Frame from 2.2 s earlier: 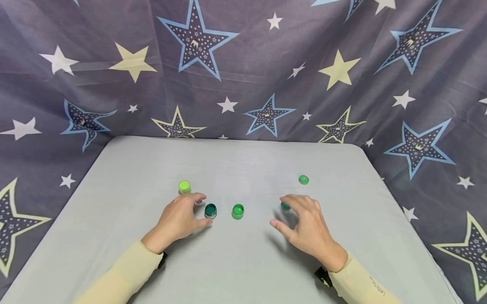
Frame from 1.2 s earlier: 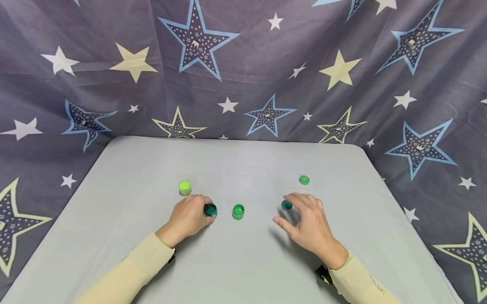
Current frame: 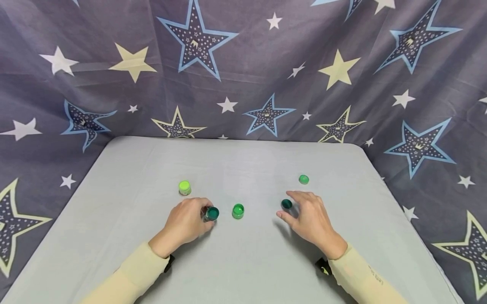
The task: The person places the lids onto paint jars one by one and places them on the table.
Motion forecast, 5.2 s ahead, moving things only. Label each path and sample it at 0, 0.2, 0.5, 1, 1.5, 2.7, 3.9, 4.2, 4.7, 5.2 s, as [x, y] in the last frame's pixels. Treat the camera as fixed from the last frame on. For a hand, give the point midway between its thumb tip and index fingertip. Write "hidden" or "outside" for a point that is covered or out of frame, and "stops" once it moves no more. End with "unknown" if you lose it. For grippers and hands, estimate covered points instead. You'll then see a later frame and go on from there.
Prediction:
dark teal paint jar: [211, 214] [212, 215] [212, 216] [215, 218] [217, 221] [222, 225] [229, 228] [231, 228] [232, 228] [235, 228]
dark teal jar lid: [286, 204] [286, 204] [286, 204] [286, 204] [286, 204] [286, 204] [274, 209] [271, 212] [267, 215] [262, 220]
left hand: [208, 217] [209, 218] [209, 220] [211, 222] [213, 224] [219, 229] [226, 232] [227, 231] [229, 231] [231, 230]
right hand: [275, 202] [276, 201] [277, 200] [278, 200] [278, 203] [277, 205] [265, 211] [262, 213] [258, 217] [253, 221]

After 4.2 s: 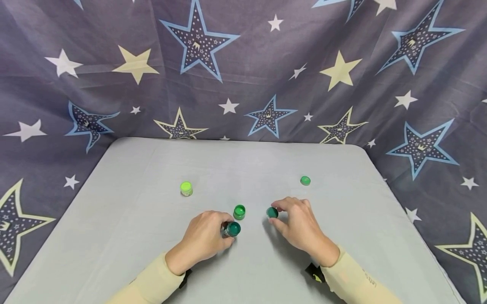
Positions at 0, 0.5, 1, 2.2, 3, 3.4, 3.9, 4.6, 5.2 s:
dark teal jar lid: [272, 213] [268, 216] [263, 221] [251, 227] [246, 230] stops
left hand: [228, 232] [230, 232] [232, 231] [235, 232] [236, 235] stops
right hand: [264, 214] [259, 217] [254, 222] [243, 229] [240, 231] [239, 231] [238, 235] [243, 236] [240, 231]

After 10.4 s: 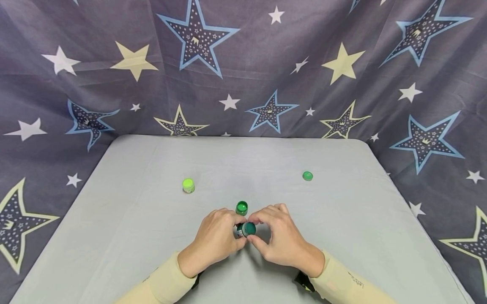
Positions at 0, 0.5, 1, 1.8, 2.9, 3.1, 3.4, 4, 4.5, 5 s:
dark teal paint jar: [241, 230] [241, 229] [241, 229] [242, 229] [242, 229] [242, 229] [242, 227] [235, 211] [223, 201] [218, 194]
dark teal jar lid: [249, 229] [249, 227] [249, 227] [250, 228] [250, 227] [250, 226] [249, 224] [239, 208] [227, 197] [220, 190]
left hand: [241, 231] [241, 231] [242, 231] [242, 230] [243, 230] [243, 230] [241, 227] [231, 214] [222, 201] [217, 195]
right hand: [241, 230] [242, 229] [243, 230] [242, 227] [242, 228] [242, 228] [243, 223] [249, 218] [252, 219] [256, 219]

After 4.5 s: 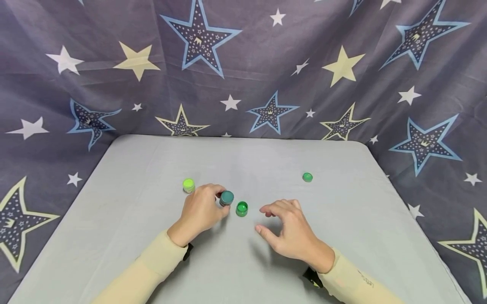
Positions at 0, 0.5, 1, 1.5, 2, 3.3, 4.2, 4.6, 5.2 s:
dark teal jar lid: [228, 197] [221, 190] [220, 191] [218, 192] stops
left hand: [222, 201] [217, 195] [213, 194] [210, 198] [213, 193] [233, 210] [236, 208] stops
right hand: [252, 219] [256, 219] [259, 218] [261, 218] [266, 214] [281, 207] [288, 199] [290, 196] [293, 189]

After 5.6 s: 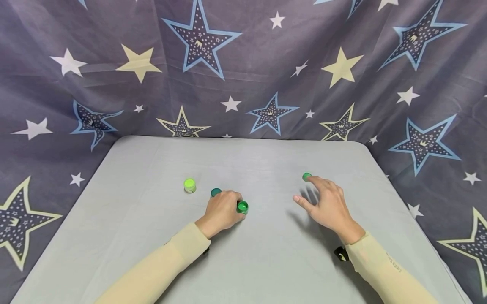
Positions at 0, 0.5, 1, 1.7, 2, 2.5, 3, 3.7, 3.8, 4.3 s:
green paint jar: [242, 207] [241, 209] [241, 211] [241, 213] stops
right hand: [293, 187] [294, 185] [299, 182] [301, 177] [302, 176] [301, 175] [300, 175] stops

